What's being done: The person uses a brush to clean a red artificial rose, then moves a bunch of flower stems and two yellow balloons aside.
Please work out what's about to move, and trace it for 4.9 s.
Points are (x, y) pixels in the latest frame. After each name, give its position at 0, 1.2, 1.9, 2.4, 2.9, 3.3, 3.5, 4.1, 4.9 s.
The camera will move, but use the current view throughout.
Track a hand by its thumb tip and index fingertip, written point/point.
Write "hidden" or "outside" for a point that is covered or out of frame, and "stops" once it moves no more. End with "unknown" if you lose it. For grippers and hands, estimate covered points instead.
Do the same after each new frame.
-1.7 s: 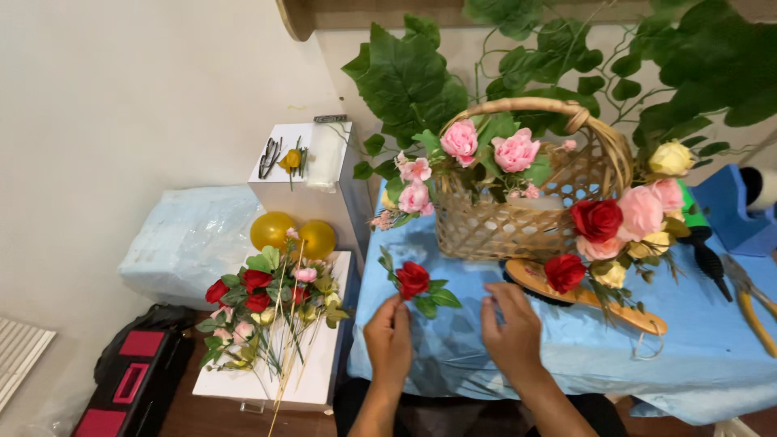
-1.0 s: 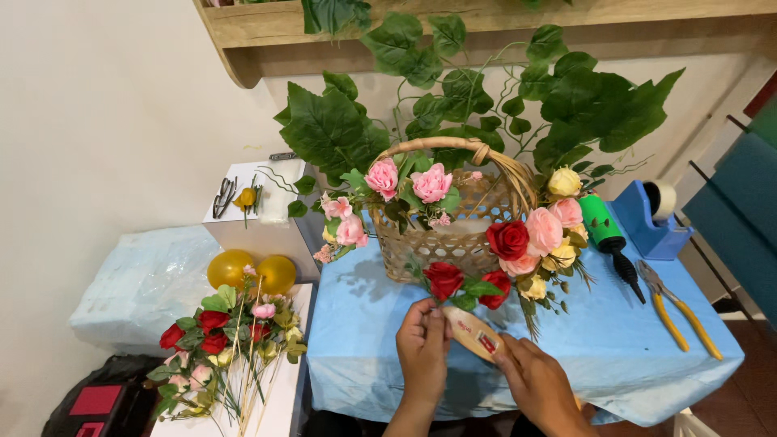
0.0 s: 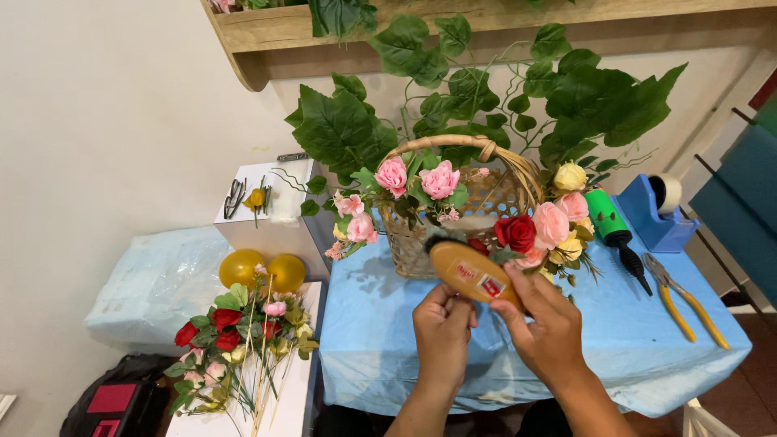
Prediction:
red artificial rose with green leaves: (477, 248) (461, 262) (461, 286) (463, 298) (439, 252) (455, 270) (457, 260) (470, 234) (462, 250)
wooden brush with black bristles: (481, 279) (501, 289) (509, 278) (500, 269) (540, 282) (496, 268) (510, 252) (490, 289) (539, 279)
left hand: (468, 302)/(475, 299) (452, 288)/(458, 299) (442, 296)/(443, 311) (444, 305)/(447, 322) (432, 272)/(441, 284) (461, 287)/(466, 297) (453, 283)/(461, 304) (454, 286)/(468, 295) (451, 278)/(459, 279)
right hand: (495, 302)/(508, 265) (502, 298)/(495, 307) (526, 319)/(531, 269) (511, 305)/(522, 263) (539, 321)/(581, 279) (501, 297)/(523, 259) (509, 284)/(540, 243) (490, 321)/(518, 276) (525, 324)/(572, 287)

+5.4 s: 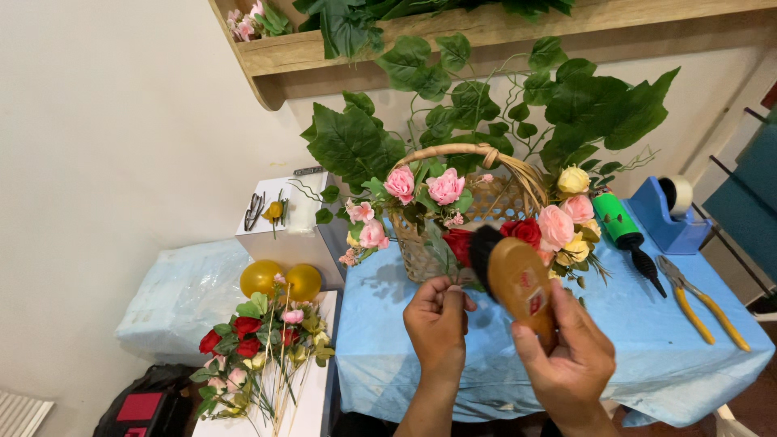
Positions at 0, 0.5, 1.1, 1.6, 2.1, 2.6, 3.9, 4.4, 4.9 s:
red artificial rose with green leaves: (458, 248) (458, 259) (460, 257) (454, 262) (458, 266) (460, 271) (467, 266) stops
wooden brush with black bristles: (522, 291) (533, 277) (523, 262) (501, 260) (502, 262) (505, 265) (536, 268) (539, 268) (527, 261)
left hand: (456, 287)/(462, 291) (459, 305)/(470, 298) (454, 286)/(470, 301) (455, 282)/(462, 305) (460, 282)/(459, 315) (464, 287)/(470, 320) (457, 290)/(474, 308) stops
right hand: (519, 324)/(559, 284) (537, 308)/(563, 262) (524, 294)/(552, 248) (512, 289)/(529, 245) (508, 293)/(525, 248) (515, 294)/(530, 250) (540, 300)/(570, 256) (541, 299)/(571, 257) (532, 295)/(559, 252)

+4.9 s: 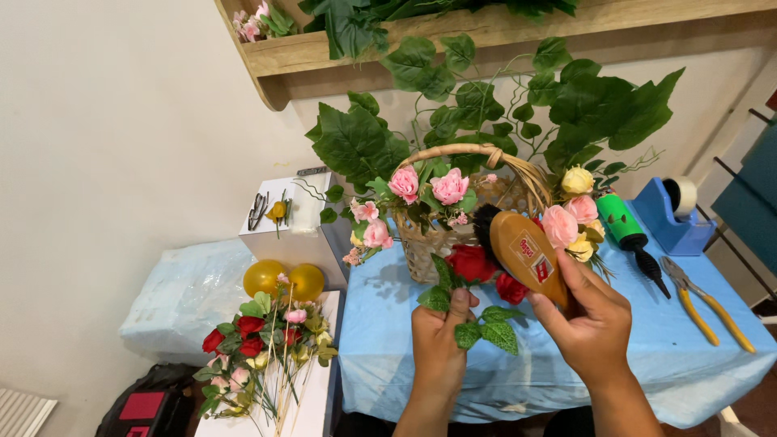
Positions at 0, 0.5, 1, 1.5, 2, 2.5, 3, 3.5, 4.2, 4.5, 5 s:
red artificial rose with green leaves: (470, 265) (472, 272) (488, 265) (468, 288) (471, 288) (482, 284) (453, 249) (464, 247) (471, 256) (478, 273) (467, 267)
wooden brush with black bristles: (531, 261) (521, 274) (534, 314) (526, 279) (520, 277) (522, 262) (544, 263) (543, 284) (532, 309) (532, 265) (491, 327)
left hand: (463, 285)/(481, 311) (480, 289)/(493, 314) (480, 308)/(482, 320) (447, 312)/(460, 296) (450, 308)/(461, 294) (453, 306)/(465, 289) (453, 306)/(447, 306) (457, 292)/(453, 294) (459, 289)/(469, 294) (466, 297)/(474, 308) (463, 306)/(467, 304)
right hand: (536, 295)/(563, 252) (530, 306)/(550, 261) (543, 339)/(562, 292) (548, 315)/(551, 267) (535, 313)/(540, 267) (540, 300)/(544, 258) (558, 304)/(573, 262) (561, 327)/(578, 285) (541, 344)/(558, 303) (541, 300)/(561, 267) (501, 354)/(519, 322)

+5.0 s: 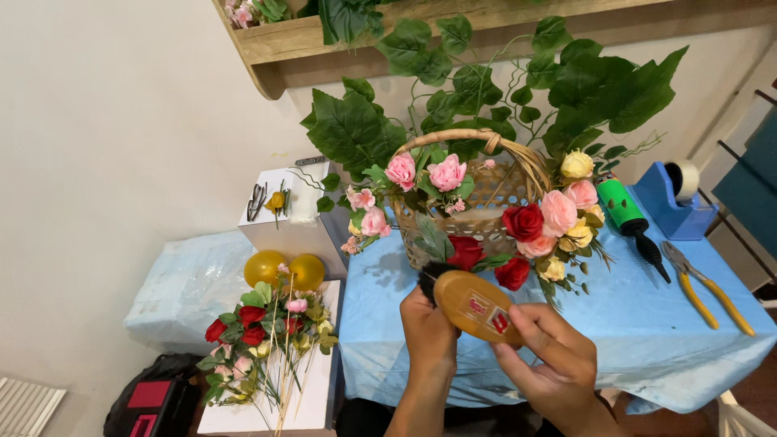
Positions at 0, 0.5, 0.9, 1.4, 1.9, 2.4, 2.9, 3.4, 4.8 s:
wooden brush with black bristles: (486, 313) (537, 236) (473, 283) (522, 249) (546, 275) (523, 285) (524, 345) (525, 298) (503, 257)
left hand: (458, 293)/(462, 291) (449, 275)/(456, 290) (460, 283)/(462, 285) (448, 278)/(455, 298) (440, 275)/(451, 277) (443, 281)/(455, 283) (447, 282)/(457, 288) (456, 284)/(453, 275) (464, 287)/(483, 292)
right hand: (496, 340)/(512, 308) (538, 273)/(564, 242) (487, 313)/(499, 282) (522, 276)/(529, 240) (565, 282)/(539, 294) (533, 286)/(518, 296) (505, 303)/(493, 331) (538, 297)/(507, 280) (513, 295)/(527, 258)

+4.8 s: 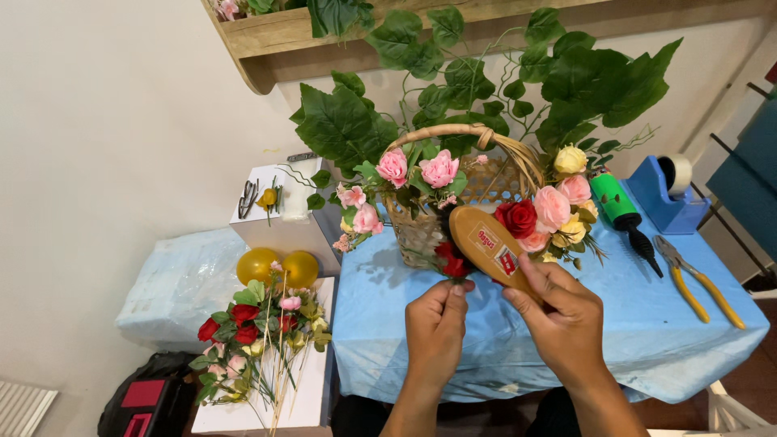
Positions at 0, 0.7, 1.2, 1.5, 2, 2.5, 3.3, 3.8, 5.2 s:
red artificial rose with green leaves: (453, 261) (454, 262) (458, 254) (451, 258) (470, 249) (466, 265) (468, 260) (466, 265) (441, 244)
wooden brush with black bristles: (498, 255) (500, 251) (500, 290) (521, 283) (479, 293) (527, 247) (506, 248) (507, 295) (512, 244)
left hand: (458, 286)/(477, 290) (461, 285)/(478, 303) (458, 279)/(460, 281) (452, 283)/(454, 284) (469, 305)/(469, 295) (464, 288)/(464, 302) (457, 289)/(457, 299) (459, 289)/(459, 295) (435, 269)/(443, 287)
right hand: (507, 293)/(521, 255) (509, 290)/(524, 257) (503, 304)/(503, 274) (535, 292)/(514, 309) (498, 328)/(503, 296) (532, 290)/(555, 253) (513, 291)/(527, 250) (506, 309)/(490, 299) (512, 270)/(532, 236)

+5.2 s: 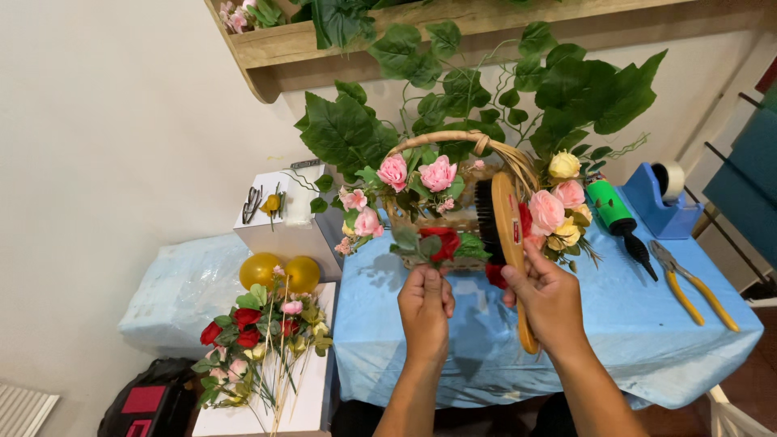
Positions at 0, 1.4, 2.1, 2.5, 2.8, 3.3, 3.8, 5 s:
red artificial rose with green leaves: (438, 245) (435, 251) (444, 257) (459, 267) (444, 270) (427, 261) (444, 264) (454, 269)
wooden brush with black bristles: (507, 245) (491, 260) (519, 233) (501, 296) (512, 284) (478, 277) (506, 244) (500, 280)
left hand: (433, 269)/(440, 286) (441, 281)/(453, 289) (446, 285)/(462, 297) (446, 299)/(450, 313) (439, 312)/(443, 319) (441, 279)/(442, 303) (442, 286)/(445, 315) (448, 298)/(453, 317)
right hand: (507, 270)/(527, 238) (499, 306)/(518, 254) (517, 276)/(549, 236) (498, 292)/(482, 270) (521, 283)/(499, 277) (487, 315)/(504, 268) (509, 281)/(538, 241) (500, 295)/(505, 266)

